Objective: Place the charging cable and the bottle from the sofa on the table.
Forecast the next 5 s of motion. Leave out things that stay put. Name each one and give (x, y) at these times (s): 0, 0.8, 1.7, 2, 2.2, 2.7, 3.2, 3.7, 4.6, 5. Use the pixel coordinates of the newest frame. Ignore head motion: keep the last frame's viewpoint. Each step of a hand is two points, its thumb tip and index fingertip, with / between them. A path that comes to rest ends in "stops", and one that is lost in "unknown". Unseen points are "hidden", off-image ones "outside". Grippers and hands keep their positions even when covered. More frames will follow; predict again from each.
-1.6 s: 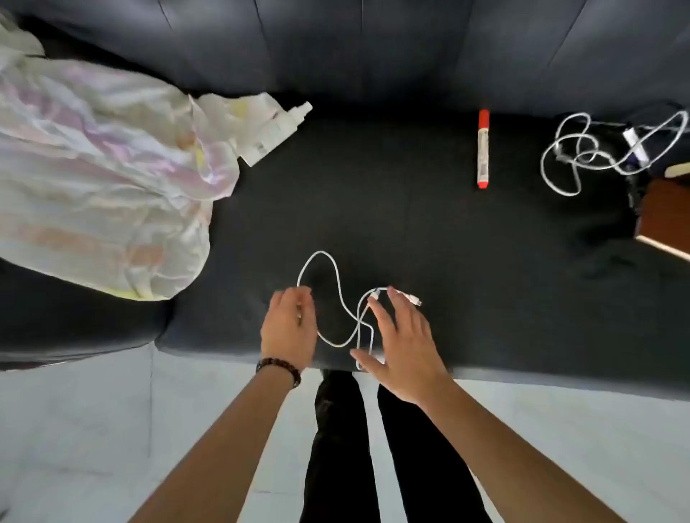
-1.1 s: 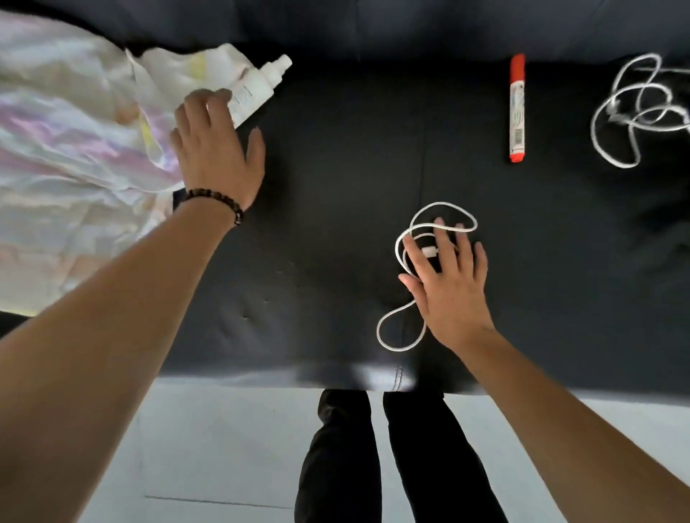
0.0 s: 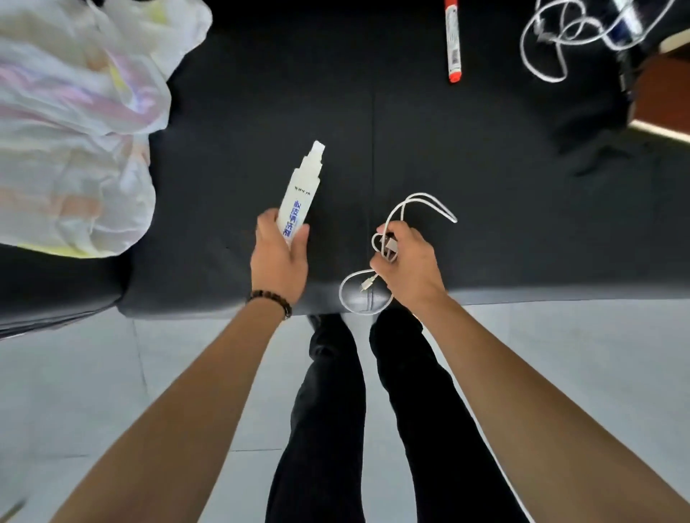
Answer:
thin white charging cable: (388, 246) hidden hidden hidden outside hidden outside outside outside outside
white spray bottle: (300, 194) hidden hidden hidden hidden hidden outside outside outside outside

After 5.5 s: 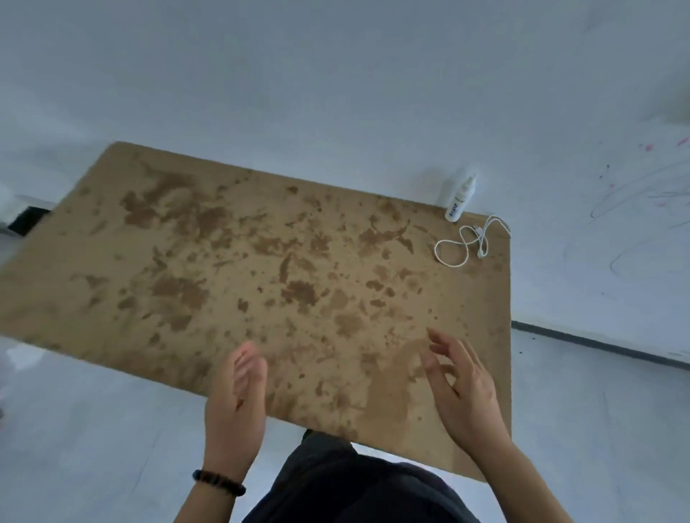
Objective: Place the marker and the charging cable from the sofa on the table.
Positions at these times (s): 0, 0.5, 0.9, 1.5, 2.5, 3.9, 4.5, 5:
left hand: (261, 358)/(257, 341) outside unknown
right hand: (428, 353)/(426, 332) outside outside unknown

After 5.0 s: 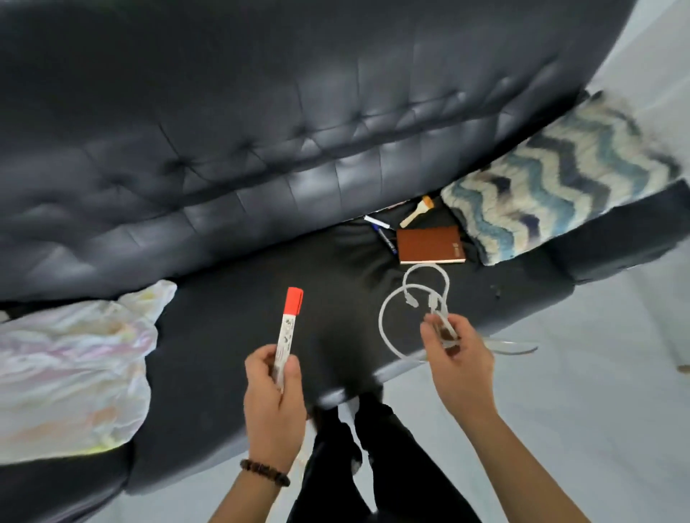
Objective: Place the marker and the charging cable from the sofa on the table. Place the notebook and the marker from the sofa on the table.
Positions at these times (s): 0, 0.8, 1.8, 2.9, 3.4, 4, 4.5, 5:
red-capped marker: (287, 334) outside outside outside outside outside outside outside
thick white-grey charging cable: (431, 318) outside hidden outside outside outside outside outside
left hand: (291, 359)/(286, 356) outside outside outside outside outside outside outside
right hand: (422, 325)/(425, 326) outside unknown

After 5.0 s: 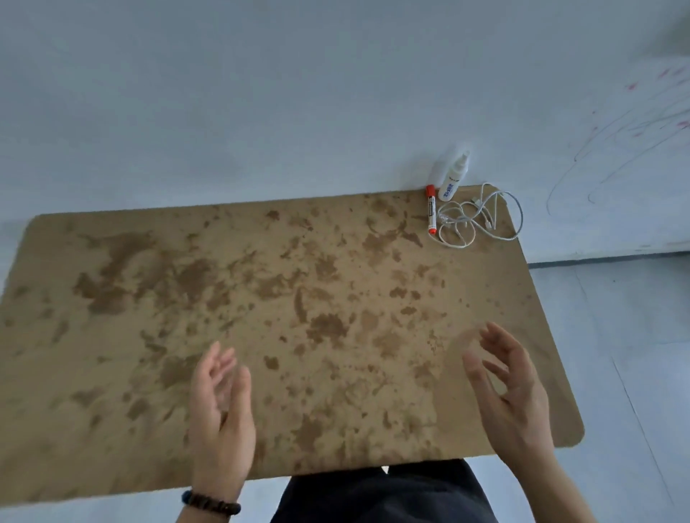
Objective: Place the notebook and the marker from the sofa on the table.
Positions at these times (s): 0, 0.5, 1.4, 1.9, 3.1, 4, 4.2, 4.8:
left hand: (243, 369)/(220, 340) outside unknown
right hand: (470, 356)/(484, 325) (395, 456)/(385, 397) outside unknown

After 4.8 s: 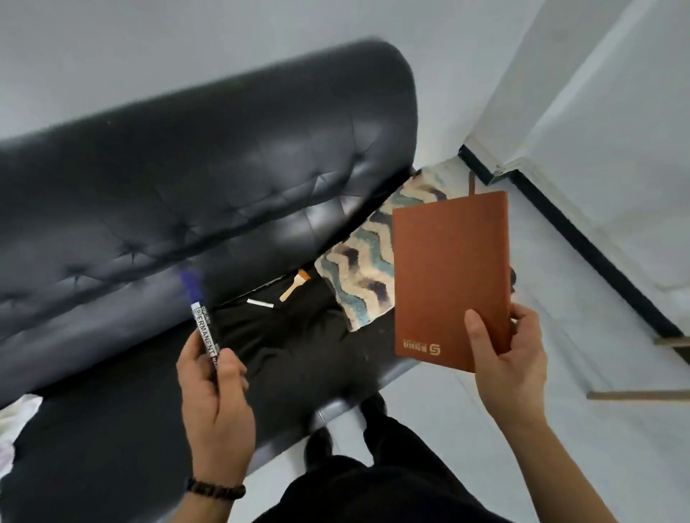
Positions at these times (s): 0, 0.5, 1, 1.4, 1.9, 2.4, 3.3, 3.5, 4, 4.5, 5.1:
brown notebook: (453, 280) outside outside outside outside outside outside stops
blue permanent marker: (203, 324) (613, 380) outside outside outside outside outside outside outside outside hidden
left hand: (225, 355)/(206, 326) (545, 383)/(550, 353) outside outside outside outside outside outside outside outside outside
right hand: (473, 311)/(496, 305) outside outside outside outside outside outside outside outside outside outside

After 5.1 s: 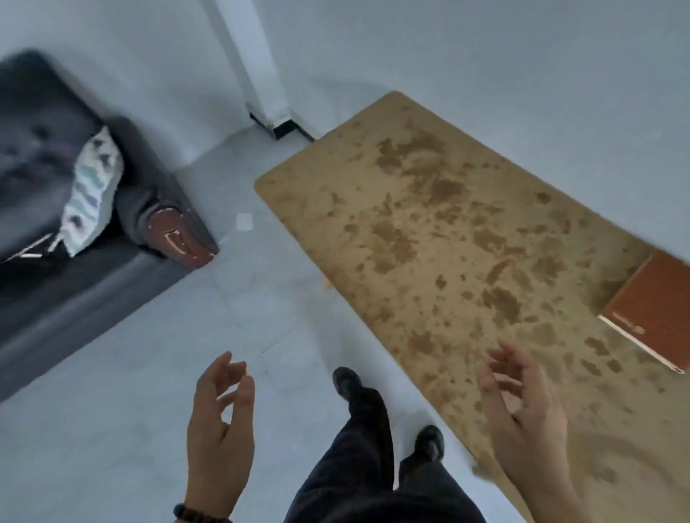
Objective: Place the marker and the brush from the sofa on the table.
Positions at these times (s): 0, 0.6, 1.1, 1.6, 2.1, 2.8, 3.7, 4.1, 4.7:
white marker with black cap: (31, 256) (31, 256) (31, 256) (31, 256) (31, 256) (31, 256) outside outside outside
wooden-handled brush: (55, 243) (55, 243) (55, 243) (55, 243) (55, 243) (55, 243) outside outside outside
left hand: (245, 383)/(235, 354) outside outside outside outside (5, 255)/outside outside outside outside
right hand: (481, 377)/(486, 354) outside outside outside outside (33, 238)/(35, 232) outside outside outside

